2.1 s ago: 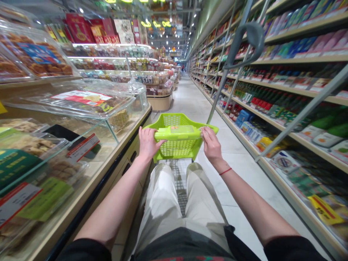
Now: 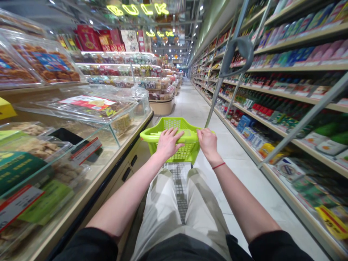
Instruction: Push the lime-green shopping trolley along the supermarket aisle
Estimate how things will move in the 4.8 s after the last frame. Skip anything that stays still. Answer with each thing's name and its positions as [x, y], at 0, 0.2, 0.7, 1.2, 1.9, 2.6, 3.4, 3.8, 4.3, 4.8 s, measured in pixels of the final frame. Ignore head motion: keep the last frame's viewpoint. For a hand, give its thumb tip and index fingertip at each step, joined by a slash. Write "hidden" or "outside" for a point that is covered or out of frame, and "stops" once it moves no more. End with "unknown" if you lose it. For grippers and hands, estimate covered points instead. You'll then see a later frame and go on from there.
small white wipe: hidden hidden [209, 128] [208, 128] [206, 129] [194, 134] [194, 138] [207, 136] [202, 136] [196, 136]
right hand: [198, 128]/[197, 134] [189, 132]/[187, 133] [207, 124]/[207, 128] [192, 135]/[187, 131] [209, 128]/[205, 129] [193, 145]/[188, 131] [197, 146]/[192, 132] [210, 142]/[203, 132] [187, 143]/[182, 132] [199, 140]/[193, 131]

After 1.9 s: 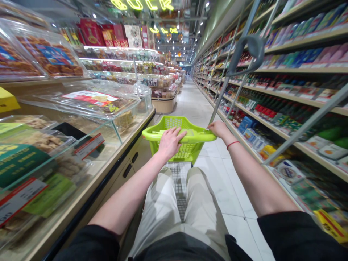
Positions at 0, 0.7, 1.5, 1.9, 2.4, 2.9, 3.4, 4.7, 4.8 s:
small white wipe: [208, 129] [197, 134] [196, 138] [209, 136] [204, 136] [199, 136] [200, 135] [165, 134] [170, 134]
left hand: [180, 144]/[186, 132] [181, 144]/[187, 133] [181, 144]/[186, 133] [181, 145]/[187, 133] [181, 144]/[187, 133] [182, 144]/[187, 133] [181, 145]/[187, 133] [150, 142]/[157, 134] [151, 142]/[157, 134]
right hand: [211, 128]/[207, 130] [195, 145]/[191, 131] [199, 146]/[194, 132] [212, 142]/[205, 132] [189, 143]/[184, 131] [201, 140]/[196, 131] [202, 140]/[196, 132] [169, 141]/[163, 139] [174, 141]/[167, 139]

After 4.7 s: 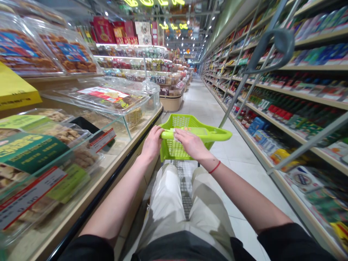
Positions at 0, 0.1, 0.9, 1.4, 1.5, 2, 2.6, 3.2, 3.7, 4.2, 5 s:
small white wipe: [174, 132] [179, 132] [183, 131] [171, 134] [173, 132] [185, 130] [203, 132] [188, 130] hidden hidden hidden
left hand: [159, 139]/[165, 131] [159, 139]/[166, 131] [160, 139]/[166, 131] [161, 139]/[166, 131] [161, 139]/[166, 131] [161, 139]/[166, 131] [161, 138]/[166, 131] [160, 138]/[166, 131] [160, 138]/[165, 131] [161, 138]/[166, 130] [184, 139]/[183, 130]
right hand: [178, 139]/[171, 136] [182, 139]/[175, 136] [192, 141]/[180, 135] [175, 140]/[168, 134] [178, 140]/[168, 135] [189, 141]/[179, 135] [209, 142]/[198, 131] [192, 133]/[187, 128] [173, 129]/[176, 132] [200, 124]/[201, 129] [207, 127]/[204, 130]

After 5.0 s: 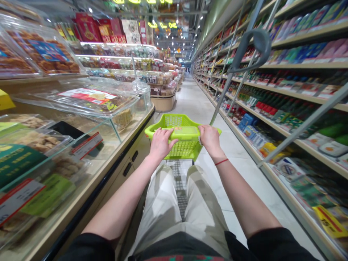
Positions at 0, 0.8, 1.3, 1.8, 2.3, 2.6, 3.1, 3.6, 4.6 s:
left hand: [175, 139]/[173, 131] [176, 139]/[174, 132] [176, 140]/[174, 132] [173, 140]/[173, 134] [176, 140]/[174, 132] [175, 140]/[173, 133] [177, 140]/[174, 132] [175, 140]/[173, 132] [186, 144]/[188, 132]
right hand: [198, 127]/[195, 129] [198, 128]/[193, 128] [197, 129]/[192, 129] [170, 128]/[170, 131] [202, 128]/[198, 131] [185, 130]/[182, 131] [212, 126]/[208, 131] [203, 127]/[201, 132] [199, 130]/[198, 138]

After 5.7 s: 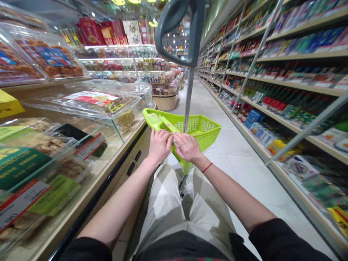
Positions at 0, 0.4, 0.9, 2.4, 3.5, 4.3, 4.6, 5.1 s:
small white wipe: [175, 140] [185, 133] [180, 135] [174, 134] [168, 135] hidden hidden hidden
left hand: [171, 136]/[173, 137] [165, 136]/[168, 131] [168, 137]/[168, 127] [162, 134]/[157, 126] [159, 133]/[153, 125] [164, 140]/[166, 130] stops
right hand: [176, 145]/[171, 135] [186, 140]/[181, 132] [181, 138]/[175, 132] [175, 139]/[170, 130] [173, 140]/[165, 131] [177, 141]/[171, 132] [172, 139]/[166, 131] [187, 143]/[181, 135]

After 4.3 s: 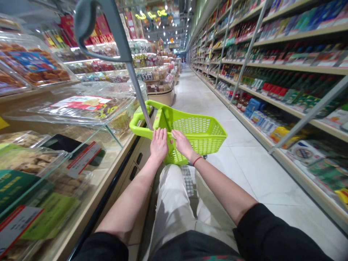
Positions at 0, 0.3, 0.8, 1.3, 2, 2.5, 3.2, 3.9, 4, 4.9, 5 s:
small white wipe: hidden hidden hidden [179, 136] [183, 136] [179, 136] hidden hidden hidden [185, 136] [193, 138]
left hand: [165, 140]/[166, 129] [166, 140]/[167, 130] [166, 140]/[167, 130] [171, 141]/[172, 132] stops
right hand: [178, 140]/[171, 131] [173, 138]/[166, 130] [189, 141]/[182, 133] [184, 141]/[176, 133] [187, 141]/[180, 133] [184, 142]/[176, 133] [182, 141]/[175, 133] [180, 142]/[173, 132] [181, 142]/[173, 132] [190, 144]/[183, 133] [197, 144]/[190, 134]

